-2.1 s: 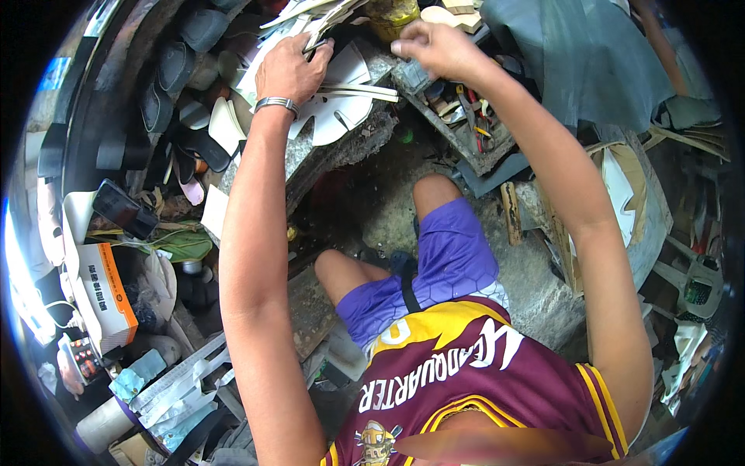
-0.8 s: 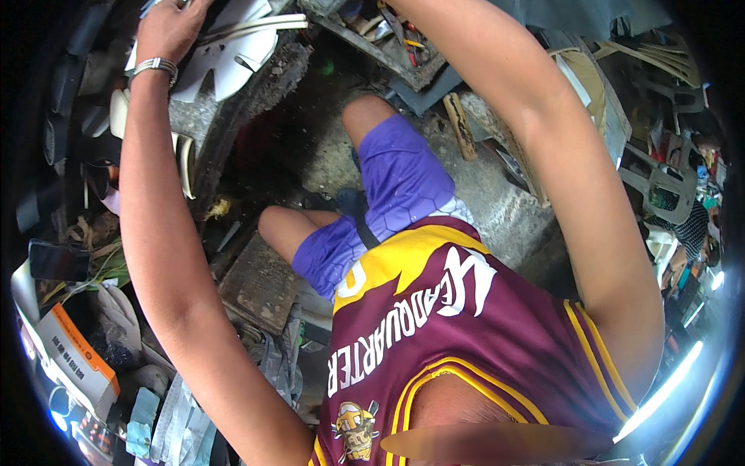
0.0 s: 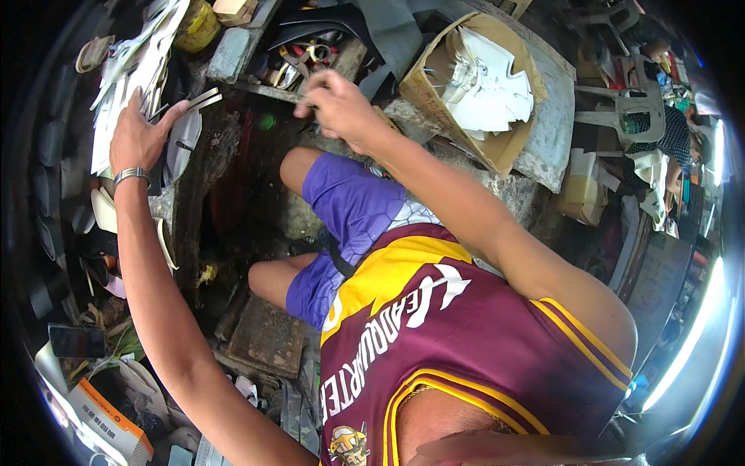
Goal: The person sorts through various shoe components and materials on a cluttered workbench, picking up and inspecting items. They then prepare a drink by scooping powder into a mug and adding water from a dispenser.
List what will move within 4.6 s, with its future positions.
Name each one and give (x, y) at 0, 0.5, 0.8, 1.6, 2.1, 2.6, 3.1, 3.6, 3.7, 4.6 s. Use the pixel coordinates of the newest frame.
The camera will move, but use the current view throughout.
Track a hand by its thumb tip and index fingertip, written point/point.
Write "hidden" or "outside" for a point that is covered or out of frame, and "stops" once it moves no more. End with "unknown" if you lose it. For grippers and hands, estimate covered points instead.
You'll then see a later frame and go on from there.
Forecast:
stack of white shoe patterns: (137, 72) (131, 94) (129, 111) stops
thick metal punch: hidden hidden (452, 154) (380, 134) (371, 124) (372, 137) hidden hidden hidden hidden
thin metal punch: (158, 113) (154, 159) (206, 235) (275, 316) (278, 309) (279, 314) (276, 320) (274, 309) (274, 306) (279, 311)
cardboard box of white cutouts: (477, 89) (518, 103) (530, 106) stops
large gray-green leather sheet: (390, 29) (390, 29) (390, 29) (390, 29) (390, 29) (390, 29) (390, 29) (390, 29) outside (417, 29)
left hand: (183, 104)/(139, 90) (164, 148)/(128, 134) (213, 228)/(183, 214) (274, 308)/(269, 304) (276, 302)/(275, 298) (277, 310)/(272, 307) (275, 315)/(270, 312) (273, 301)/(270, 299) (274, 300)/(270, 297) (279, 304)/(275, 302)
right hand: (310, 93)/(308, 87) (443, 101)/(444, 84) (448, 108)/(442, 104) (342, 100)/(352, 108) (344, 92)/(350, 100) (340, 103)/(346, 109) (250, 134)/(256, 120) (272, 84)/(285, 60) (336, 66)/(368, 38) (473, 53)/(480, 56)

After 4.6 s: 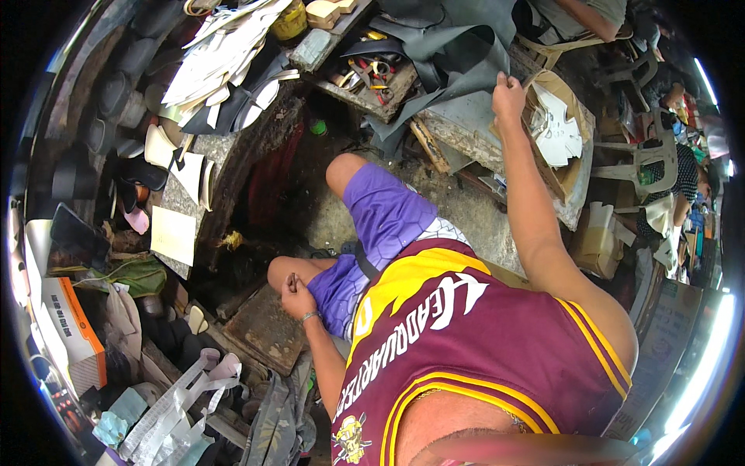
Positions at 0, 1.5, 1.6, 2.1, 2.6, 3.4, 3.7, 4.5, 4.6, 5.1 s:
thick metal punch: hidden hidden hidden hidden hidden (482, 134) (467, 131) (458, 141) (456, 148) hidden
thin metal punch: (292, 282) (298, 275) (298, 277) (297, 279) (297, 276) (302, 275) (303, 269) (315, 272) (314, 273) (308, 275)
wooden tool drawer: (369, 76) (358, 79) (349, 78) stops
gray leather scrap: (393, 126) (393, 126) (393, 126) (404, 116) (464, 75) (494, 95) stops
left hand: (295, 274)/(291, 273) (302, 266)/(296, 266) (302, 267)/(296, 267) (301, 271)/(295, 269) (302, 269)/(296, 265) (303, 267)/(298, 264) (306, 264)/(301, 261) (318, 267)/(312, 264) (317, 268)/(312, 265) (312, 275)/(304, 267)
right hand: (500, 73)/(506, 80) (367, 73)/(377, 76) (359, 75)/(376, 73) (440, 115)/(440, 102) (494, 79)/(494, 71) (482, 92)/(483, 90) (463, 89)/(460, 89) (453, 122)/(446, 118) (450, 129)/(443, 125) (405, 167)/(401, 162)

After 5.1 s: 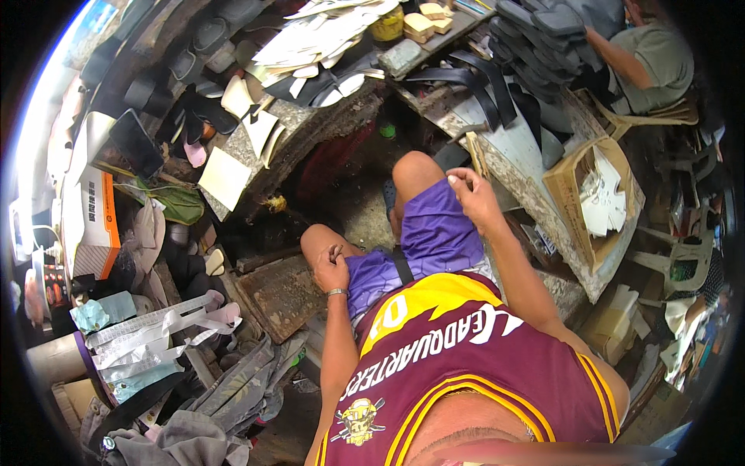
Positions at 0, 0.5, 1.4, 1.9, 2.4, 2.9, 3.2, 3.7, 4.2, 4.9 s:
stack of white shoe patterns: (320, 33) (320, 33) outside (330, 1) (311, 31) (310, 12) (308, 7) (308, 2) (287, 14) (257, 48)
thin metal punch: (334, 253) hidden hidden hidden hidden hidden (295, 11) (296, 6) (289, 13) hidden
left hand: (338, 254)/(333, 245) (351, 76)/(319, 49) outside (359, 12)/(346, 1) (342, 96)/(343, 49) (309, 29)/(300, 23) (300, 18)/(288, 18) (295, 18)/(287, 14) (280, 28)/(278, 21) (282, 38)/(277, 28)
right hand: (451, 180)/(449, 175) (388, 149)/(396, 149) (408, 125)/(414, 126) (401, 129)/(407, 129) (392, 135)/(397, 134) (393, 137)/(400, 138) (398, 134)/(405, 135) (399, 119)/(402, 117) (343, 30)/(349, 29) (336, 28)/(344, 23)

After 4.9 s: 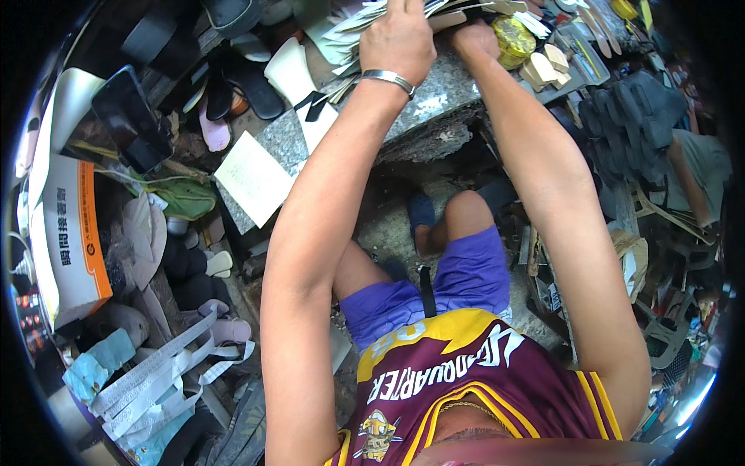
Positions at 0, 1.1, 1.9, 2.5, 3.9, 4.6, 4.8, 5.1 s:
stack of white shoe patterns: (378, 21) (404, 19) (412, 20) stops
thick metal punch: hidden (582, 167) (563, 289) (535, 360) (501, 343) (485, 301) (473, 317) (460, 318)
thin metal punch: hidden hidden hidden (474, 295) (426, 335) (383, 321) (370, 321) (380, 304)
black plastic bag: (471, 20) (540, 110) (521, 303) (502, 337) (456, 360) (441, 326) (416, 325) (415, 313)
left hand: (421, 24)/(418, 6) (451, 65)/(454, 50) (501, 238)/(490, 255) (491, 302)/(482, 287) (454, 347)/(456, 322) (409, 334)/(405, 316) (396, 330)/(393, 314) (405, 308)/(403, 293)
right hand: (462, 29)/(470, 27) (584, 149)/(583, 161) (577, 339)/(567, 337) (524, 363)/(524, 354) (477, 342)/(478, 331) (453, 300)/(450, 295) (438, 297)/(440, 300) (434, 342)/(427, 341)

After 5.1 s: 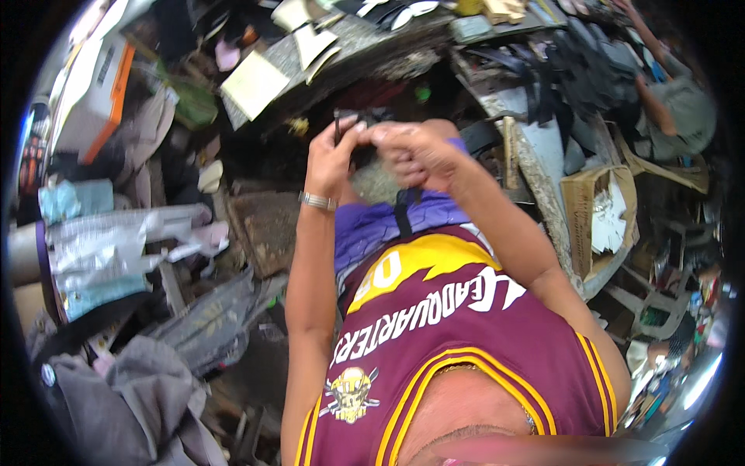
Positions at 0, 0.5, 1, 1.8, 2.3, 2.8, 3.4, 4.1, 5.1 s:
thick metal punch: (419, 155) (412, 183) (409, 206) (414, 206) hidden hidden hidden (368, 173) (379, 179)
thin metal punch: (338, 126) (389, 157) (376, 166) (387, 183) (383, 185) (386, 189) (348, 174) (304, 158) (348, 159)
black plastic bag: (367, 121) (405, 150) (398, 170) (404, 177) (401, 178) (402, 182) (367, 173) (325, 163) (364, 166)
left hand: (359, 126)/(360, 122) (400, 153)/(398, 149) (389, 163)/(388, 166) (398, 179)/(399, 185) (394, 178)/(394, 187) (398, 181)/(397, 190) (379, 181)/(376, 190) (316, 150)/(322, 153) (362, 154)/(367, 159)
right hand: (383, 139)/(377, 143) (405, 143)/(415, 149) (397, 178)/(397, 185) (400, 185)/(397, 184) (395, 185)/(396, 191) (397, 191)/(394, 199) (380, 189)/(380, 201) (351, 149)/(341, 154) (368, 164)/(357, 166)

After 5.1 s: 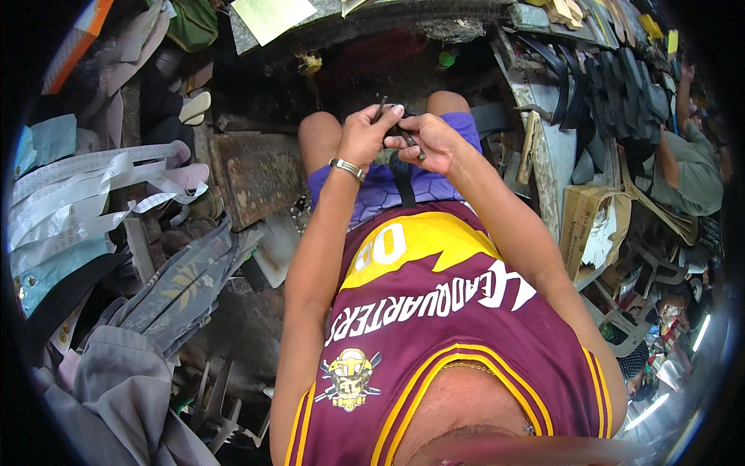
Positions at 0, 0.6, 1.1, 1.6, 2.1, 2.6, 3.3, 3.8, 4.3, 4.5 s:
thin metal punch: (380, 110) (362, 88) (355, 96) (389, 119) (375, 112) hidden hidden hidden hidden hidden
black plastic bag: (396, 122) (387, 109) (384, 106) (379, 98) (377, 91) (389, 118) (406, 163) (433, 134) (464, 134) (484, 125)
left hand: (399, 109)/(401, 115) (382, 88)/(382, 96) (378, 99)/(379, 99) (377, 131)/(378, 115) (375, 119)/(370, 97) (394, 140)/(388, 120) (415, 174)/(406, 152) (433, 162)/(438, 139) (464, 83)/(468, 36) outside
right hand: (401, 121)/(386, 120) (401, 110)/(389, 112) (392, 132)/(393, 97) (393, 131)/(397, 90) (387, 126)/(391, 88) (401, 146)/(397, 112) (410, 160)/(407, 129) (433, 170)/(452, 93) (450, 131)/(448, 127) (487, 109)/(483, 120)

